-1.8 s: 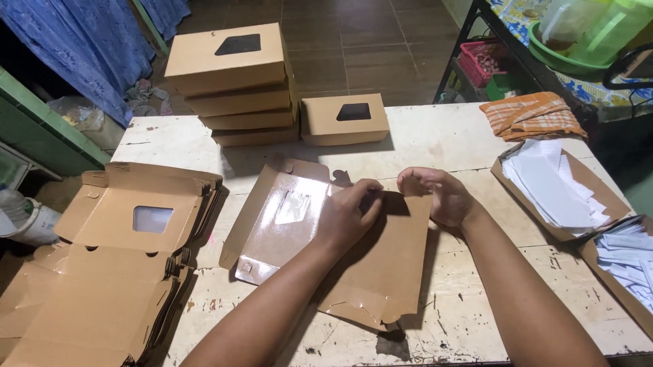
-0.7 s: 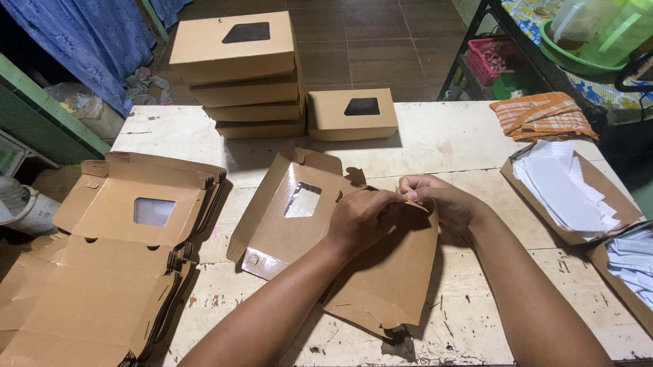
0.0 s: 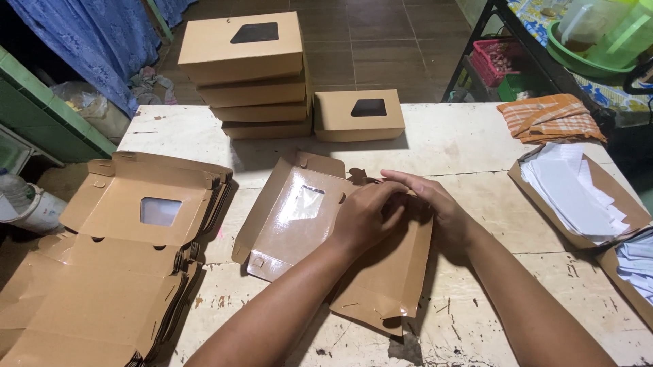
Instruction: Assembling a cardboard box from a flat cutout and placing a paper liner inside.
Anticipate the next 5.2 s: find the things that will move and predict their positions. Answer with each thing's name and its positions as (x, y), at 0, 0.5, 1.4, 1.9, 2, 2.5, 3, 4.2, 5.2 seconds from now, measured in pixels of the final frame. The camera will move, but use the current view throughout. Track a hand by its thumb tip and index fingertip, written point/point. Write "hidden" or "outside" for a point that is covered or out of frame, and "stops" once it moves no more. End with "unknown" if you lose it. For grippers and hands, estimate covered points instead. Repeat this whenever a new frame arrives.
brown cardboard box with window: (337, 243) (339, 243) (332, 231) (353, 224) (349, 220) (338, 206) stops
left hand: (402, 207)/(407, 190) (405, 208)/(408, 190) (410, 220)/(407, 209) (412, 268)/(412, 262) (409, 248)/(408, 244) (385, 207)/(389, 209) (383, 203)/(388, 209) (382, 205)/(388, 211) (383, 208)/(392, 202)
right hand: (418, 190)/(381, 173) (421, 195)/(383, 170) (403, 187)/(405, 180) (419, 174)/(417, 159) (422, 168)/(412, 161) (423, 201)/(428, 202) (404, 200)/(421, 210) (388, 209)/(391, 184) (391, 205)/(382, 182)

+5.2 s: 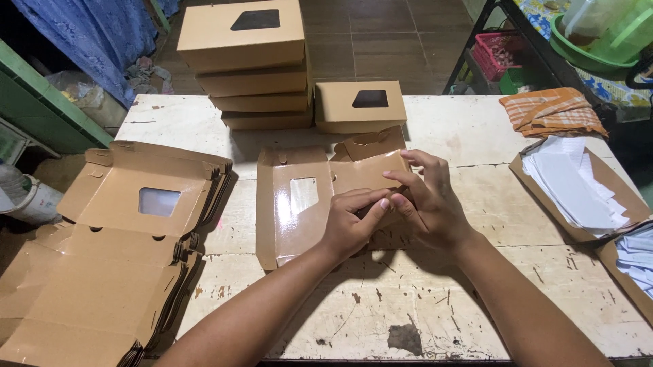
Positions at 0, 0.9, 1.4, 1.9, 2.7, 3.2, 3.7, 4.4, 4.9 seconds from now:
brown cardboard box with window: (339, 194) (361, 154) (329, 170) (363, 138) (422, 176) (424, 178) (428, 181) (423, 166) (399, 140)
left hand: (387, 198)/(396, 193) (429, 290)/(430, 278) (346, 224)/(349, 219) (367, 204)/(380, 226) (383, 191)/(376, 153) (376, 184)/(372, 153) (372, 184)/(371, 152) (372, 186)/(373, 168) (363, 177)/(372, 185)
right hand: (394, 196)/(386, 173) (450, 213)/(450, 193) (427, 224)/(436, 200) (379, 224)/(375, 213) (385, 203)/(390, 196) (409, 223)/(409, 216) (385, 202)/(380, 191) (388, 195)/(374, 182) (385, 194)/(385, 188)

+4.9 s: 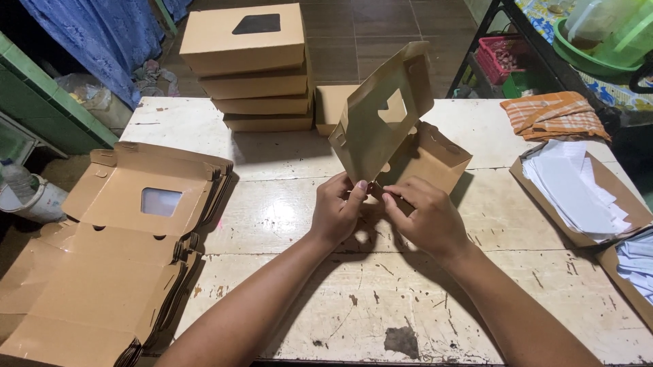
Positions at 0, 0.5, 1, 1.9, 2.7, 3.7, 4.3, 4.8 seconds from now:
brown cardboard box with window: (398, 143) (398, 141) (367, 148) (379, 153) (360, 177) (353, 163) stops
left hand: (361, 180)/(371, 187) (352, 177)/(364, 186) (299, 149)/(296, 135) (330, 154)/(308, 130) (352, 176)/(275, 143) (389, 211)/(384, 198) (388, 212)/(387, 196) (385, 213)/(380, 199)
right hand: (383, 197)/(384, 190) (381, 197)/(383, 195) (450, 147)/(438, 143) (435, 156)/(424, 145) (414, 171)/(405, 156) (394, 198)/(396, 186) (391, 195)/(394, 180) (390, 195)/(397, 190)

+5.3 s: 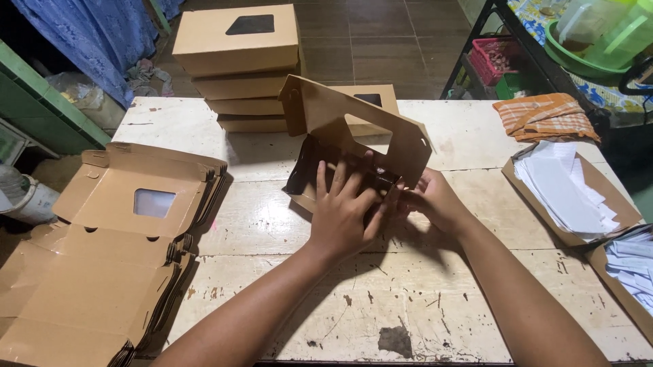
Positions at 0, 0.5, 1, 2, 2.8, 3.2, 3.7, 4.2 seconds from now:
brown cardboard box with window: (352, 158) (361, 173) (358, 167) (351, 164) (341, 168) (335, 167) (332, 173) (337, 177)
left hand: (382, 208)/(374, 204) (390, 223)/(388, 208) (374, 221)/(365, 221) (375, 201)/(373, 192) (376, 203)/(369, 208) (371, 202)/(368, 200) (374, 204)/(371, 201) (383, 219)/(388, 200)
right hand: (385, 194)/(394, 189) (394, 177)/(387, 181) (404, 179)/(408, 165) (393, 199)/(401, 195) (389, 196)/(397, 198) (385, 195)/(390, 193) (385, 194)/(389, 195) (383, 200)/(397, 194)

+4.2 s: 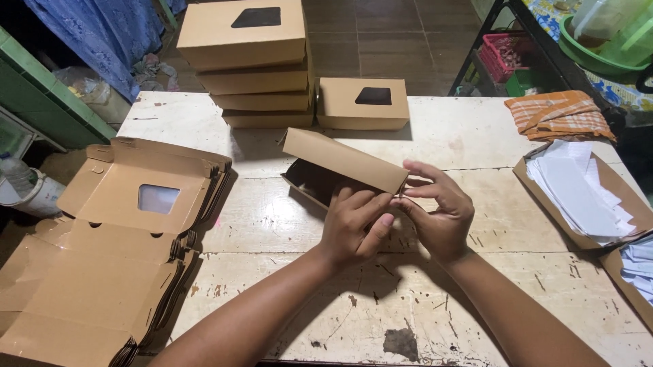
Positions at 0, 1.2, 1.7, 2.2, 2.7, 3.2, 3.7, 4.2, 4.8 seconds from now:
brown cardboard box with window: (343, 175) (408, 178) (428, 187) (429, 185) (428, 186) (431, 187) (437, 189) (435, 188) (389, 166)
left hand: (390, 219)/(395, 200) (355, 180)/(350, 163) (378, 199)/(377, 183) (375, 197)/(374, 191) (378, 195)/(375, 192) (377, 195)/(375, 191) (387, 198)/(386, 192) (397, 206)/(388, 169) (338, 154)/(341, 141)
right hand: (390, 199)/(405, 193) (480, 163)/(501, 133) (398, 194)/(406, 199) (397, 194)/(397, 203) (393, 195)/(395, 206) (393, 196)/(395, 207) (395, 193)/(397, 202) (409, 191)/(414, 204) (445, 158)/(454, 134)

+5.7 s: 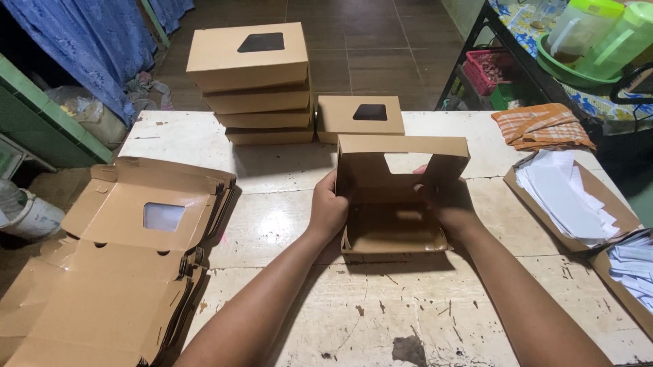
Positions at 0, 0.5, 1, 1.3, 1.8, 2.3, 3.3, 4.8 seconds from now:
brown cardboard box with window: (398, 194) (401, 198) (386, 212) (383, 210) (388, 208) (395, 189) (399, 190) (364, 181)
white paper liner sheet: (558, 198) (558, 198) (558, 198) (559, 197) (574, 186) (426, 215) (400, 241) (381, 228)
left hand: (359, 185)/(356, 186) (360, 194)/(365, 183) (361, 201)/(354, 192) (359, 197)/(353, 197) (363, 198)/(360, 195) (364, 193)/(362, 183) (354, 193)/(358, 186) (349, 184)/(343, 183)
right hand: (411, 186)/(416, 185) (433, 185)/(435, 165) (563, 174)/(577, 176) (554, 188)/(576, 182) (597, 169)/(599, 168) (394, 222)/(389, 214) (381, 275)/(379, 251) outside

